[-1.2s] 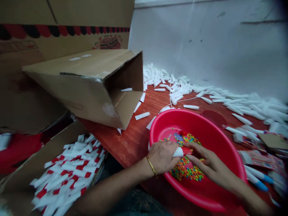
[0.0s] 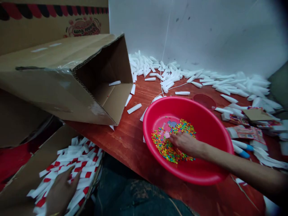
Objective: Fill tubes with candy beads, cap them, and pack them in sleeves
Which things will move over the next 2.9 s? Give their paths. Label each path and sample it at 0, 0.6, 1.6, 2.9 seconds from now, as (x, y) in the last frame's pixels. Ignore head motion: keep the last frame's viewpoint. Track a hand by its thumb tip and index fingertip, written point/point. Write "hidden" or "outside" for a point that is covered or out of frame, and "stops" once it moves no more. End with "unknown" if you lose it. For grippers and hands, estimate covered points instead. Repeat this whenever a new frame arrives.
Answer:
white plastic tube: (134, 109) (137, 107) (172, 140) (174, 144)
red tube cap: hidden (179, 145) (188, 139) (188, 143)
right hand: (177, 140)/(173, 141) (179, 150)/(177, 145) (186, 143)/(180, 133) (190, 143)/(191, 148)

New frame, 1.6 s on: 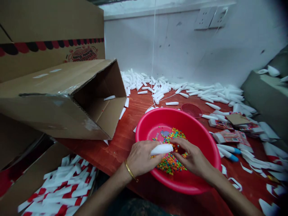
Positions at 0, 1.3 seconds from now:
left hand: (162, 155)/(162, 145) (167, 160)/(167, 147)
right hand: (174, 151)/(169, 142) (176, 151)/(178, 156)

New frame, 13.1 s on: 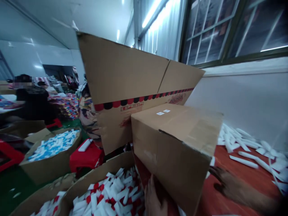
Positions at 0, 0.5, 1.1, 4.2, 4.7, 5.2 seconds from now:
open brown cardboard box: (176, 150) (171, 149) (172, 133) (168, 133) (177, 137) (175, 135)
large carton with red and black trim: (135, 87) (138, 89) (131, 86) (260, 123) stops
white plastic tube: hidden hidden (184, 204) (184, 204) (184, 204) outside
left hand: (160, 202)/(152, 178) (107, 114)/(92, 102) (103, 113)/(97, 109) (166, 140)/(160, 122) (187, 161)/(193, 144) outside/(202, 209)
right hand: (210, 181)/(200, 168) (177, 181)/(175, 178) (162, 128)/(165, 129) unknown

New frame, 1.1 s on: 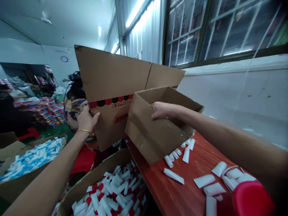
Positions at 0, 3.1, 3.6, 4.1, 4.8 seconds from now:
large carton with red and black trim: (122, 87) (206, 106) stops
red plastic basin of candy beads: (254, 201) hidden hidden outside outside
white plastic tube: (174, 176) (174, 176) (174, 176) (191, 199) (205, 207)
left hand: (99, 113)/(93, 110) (157, 128)/(151, 115) (173, 140)/(175, 127) (192, 188)/(187, 177) (207, 210)/(205, 203)

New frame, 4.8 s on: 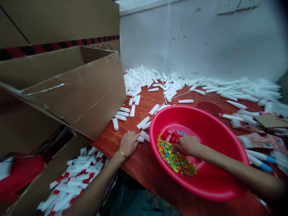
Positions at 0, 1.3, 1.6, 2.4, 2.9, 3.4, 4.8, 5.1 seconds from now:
white plastic tube: (140, 139) (143, 140) (161, 139) (174, 145) (178, 146) (166, 140) (119, 139) (119, 139)
red tube cap: hidden (170, 145) (175, 139) (184, 144) hidden hidden (127, 136) (127, 136)
white plastic tube: (115, 124) (115, 124) (115, 124) (115, 124) (115, 124) (115, 124) (122, 128) (122, 121)
red tube cap: hidden hidden hidden hidden hidden hidden (177, 143) (180, 138)
left hand: (140, 141)/(140, 137) (143, 144)/(144, 135) (161, 145)/(163, 134) (179, 148)/(178, 138) (181, 151)/(178, 139) (168, 145)/(164, 133) (115, 128)/(123, 123) (124, 124)/(125, 120)

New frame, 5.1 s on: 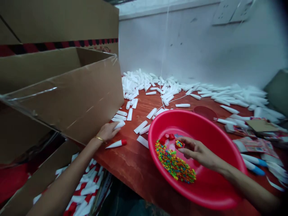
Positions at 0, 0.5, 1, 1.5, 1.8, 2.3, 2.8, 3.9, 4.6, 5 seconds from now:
white plastic tube: (119, 125) (173, 146) (179, 153) (177, 151) (175, 148) (178, 148) (173, 146) (122, 148) stops
red tube cap: (180, 145) (186, 146) (190, 153) (187, 150) (187, 146) (188, 145) (183, 143) hidden hidden (133, 146)
white plastic tube: (143, 142) (143, 142) (143, 142) (143, 142) (143, 142) (143, 142) (143, 142) hidden (154, 144) (171, 149)
red tube cap: hidden hidden hidden hidden hidden hidden hidden hidden (173, 153) (183, 148)
left hand: (121, 129)/(123, 124) (174, 152)/(176, 142) (181, 157)/(183, 146) (179, 156)/(182, 146) (178, 152)/(180, 142) (181, 152)/(181, 142) (175, 151)/(173, 137) (148, 143)/(148, 143) (158, 148)/(159, 138) (173, 156)/(174, 144)
right hand: (179, 149)/(176, 143) (184, 152)/(179, 141) (185, 144)/(189, 159) (185, 144)/(188, 157) (189, 148)/(183, 144) (187, 148)/(183, 146) (187, 139)/(183, 152) (175, 159)/(173, 157) (174, 160)/(172, 156) (182, 153)/(178, 147)

